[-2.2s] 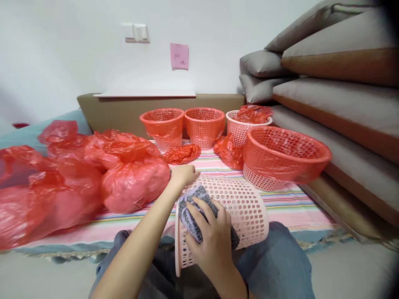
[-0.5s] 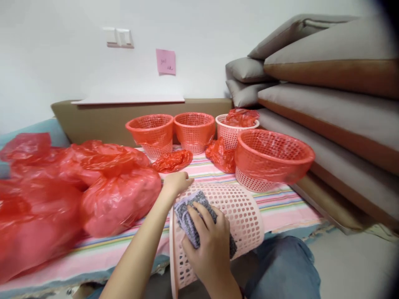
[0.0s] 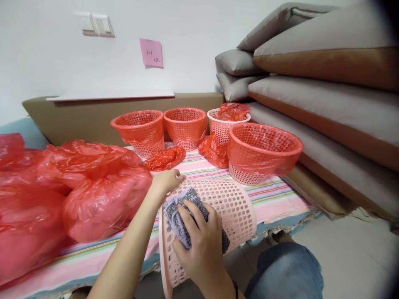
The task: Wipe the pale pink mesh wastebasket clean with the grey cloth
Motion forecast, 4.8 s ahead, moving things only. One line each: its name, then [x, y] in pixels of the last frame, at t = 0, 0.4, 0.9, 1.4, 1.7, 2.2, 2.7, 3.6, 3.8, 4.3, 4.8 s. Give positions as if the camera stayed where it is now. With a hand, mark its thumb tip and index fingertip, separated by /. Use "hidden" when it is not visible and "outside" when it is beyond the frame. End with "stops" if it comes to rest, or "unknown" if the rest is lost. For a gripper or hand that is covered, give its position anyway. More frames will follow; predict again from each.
pale pink mesh wastebasket: [209, 223] [208, 228] [212, 227] [209, 227] [208, 227] [211, 229] [208, 231] [208, 233] [207, 231] [208, 232] [209, 234]
grey cloth: [193, 218] [229, 212] [239, 210] [239, 210] [238, 213] [212, 219] [229, 217] [231, 219] [229, 217] [229, 217] [230, 221]
left hand: [184, 177]/[179, 179] [185, 179]/[180, 181] [185, 180]/[180, 184] [184, 179]/[180, 183] [185, 180]/[178, 183] [185, 182]/[178, 186] stops
right hand: [182, 232]/[177, 207] [220, 210]/[220, 193] [229, 205]/[230, 191] [230, 205]/[230, 190] [226, 208]/[227, 192] [204, 220]/[203, 198] [219, 214]/[219, 195] [221, 217]/[220, 198] [219, 216]/[219, 198] [218, 215]/[219, 198] [216, 219]/[217, 200]

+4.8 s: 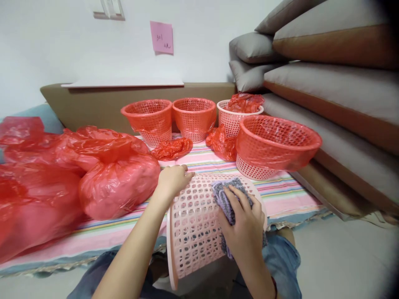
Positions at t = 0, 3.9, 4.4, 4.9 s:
grey cloth: [236, 209] [248, 197] [248, 198] [250, 201]
right hand: [222, 206]/[223, 189] [239, 190]/[237, 177] stops

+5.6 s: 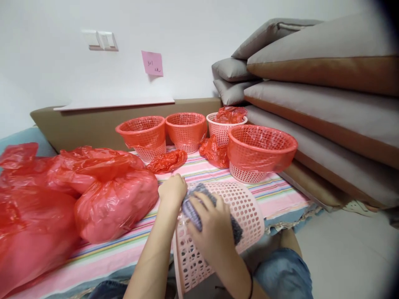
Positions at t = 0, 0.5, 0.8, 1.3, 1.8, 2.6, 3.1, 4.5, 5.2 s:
pale pink mesh wastebasket: [217, 226] [218, 224] [217, 226] [217, 228] [218, 227] [220, 226] [218, 226] [216, 226] [227, 239]
grey cloth: [207, 213] [247, 203] [249, 206] [249, 206] [249, 206] [204, 223] [225, 214] [231, 212] [221, 232]
left hand: [181, 177]/[178, 181] [185, 177]/[183, 182] [188, 180]/[184, 185] [189, 183]/[184, 187] [189, 182]/[185, 187] [176, 189]/[182, 182] [179, 189]/[186, 182] [185, 182]/[187, 187] [194, 217]/[196, 212]
right hand: [197, 216]/[192, 196] [243, 194]/[240, 182] [244, 196]/[241, 184] [245, 198]/[242, 186] [245, 197]/[242, 185] [195, 229]/[187, 206] [215, 214]/[210, 197] [222, 213]/[218, 195] [209, 242]/[198, 217]

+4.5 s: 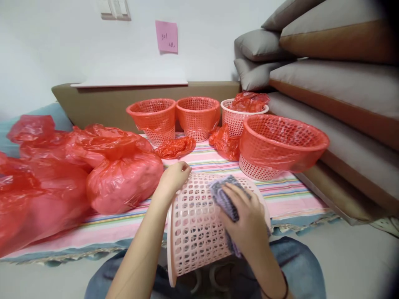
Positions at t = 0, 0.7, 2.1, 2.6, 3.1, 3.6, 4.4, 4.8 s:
pale pink mesh wastebasket: [216, 218] [225, 235] [221, 252] [228, 249] [230, 238] [220, 213] stops
grey cloth: [234, 208] [220, 226] [267, 231] [205, 243] [208, 259] [203, 230] [200, 210] [253, 201]
left hand: [189, 169]/[190, 174] [193, 207]/[196, 201] [176, 242]/[178, 227] [173, 235]/[163, 221] [172, 250]/[173, 229] [177, 236]/[176, 214] [176, 239]/[174, 218] [178, 244]/[177, 222]
right hand: [224, 206]/[222, 188] [206, 234]/[198, 207] [256, 219]/[255, 203] [187, 255]/[180, 228] [191, 279]/[179, 241] [196, 244]/[189, 217] [186, 216]/[183, 191] [245, 192]/[245, 176]

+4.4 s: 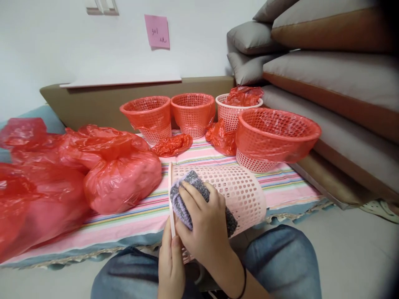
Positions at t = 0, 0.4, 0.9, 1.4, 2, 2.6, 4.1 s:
pale pink mesh wastebasket: [217, 204] [217, 206] [216, 204] [206, 202] [200, 198] [198, 199] [198, 207]
grey cloth: [198, 203] [249, 192] [269, 215] [259, 195] [246, 190] [246, 196] [252, 209]
left hand: [176, 232]/[174, 213] [179, 237]/[177, 217] [179, 229]/[180, 218] [162, 235]/[164, 223] [160, 197]/[143, 183] [170, 169]/[166, 154] [171, 196]/[165, 195]
right hand: [185, 210]/[181, 186] [242, 184]/[241, 169] [266, 203]/[267, 191] [254, 186]/[254, 171] [240, 185]/[239, 171] [242, 201]/[246, 192] [244, 198]/[244, 186]

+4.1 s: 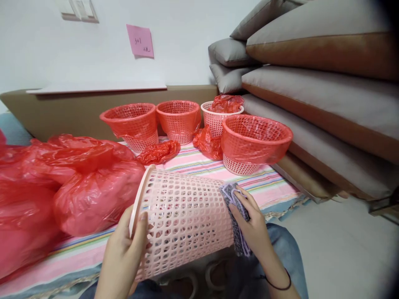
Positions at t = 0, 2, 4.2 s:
pale pink mesh wastebasket: [185, 218] [179, 221] [168, 214]
grey cloth: [239, 214] [255, 198] [219, 205]
left hand: [154, 210]/[149, 208] [115, 239]/[119, 226] [128, 247]/[128, 262]
right hand: [231, 204]/[230, 191] [249, 181]/[243, 169] [212, 194]/[215, 179]

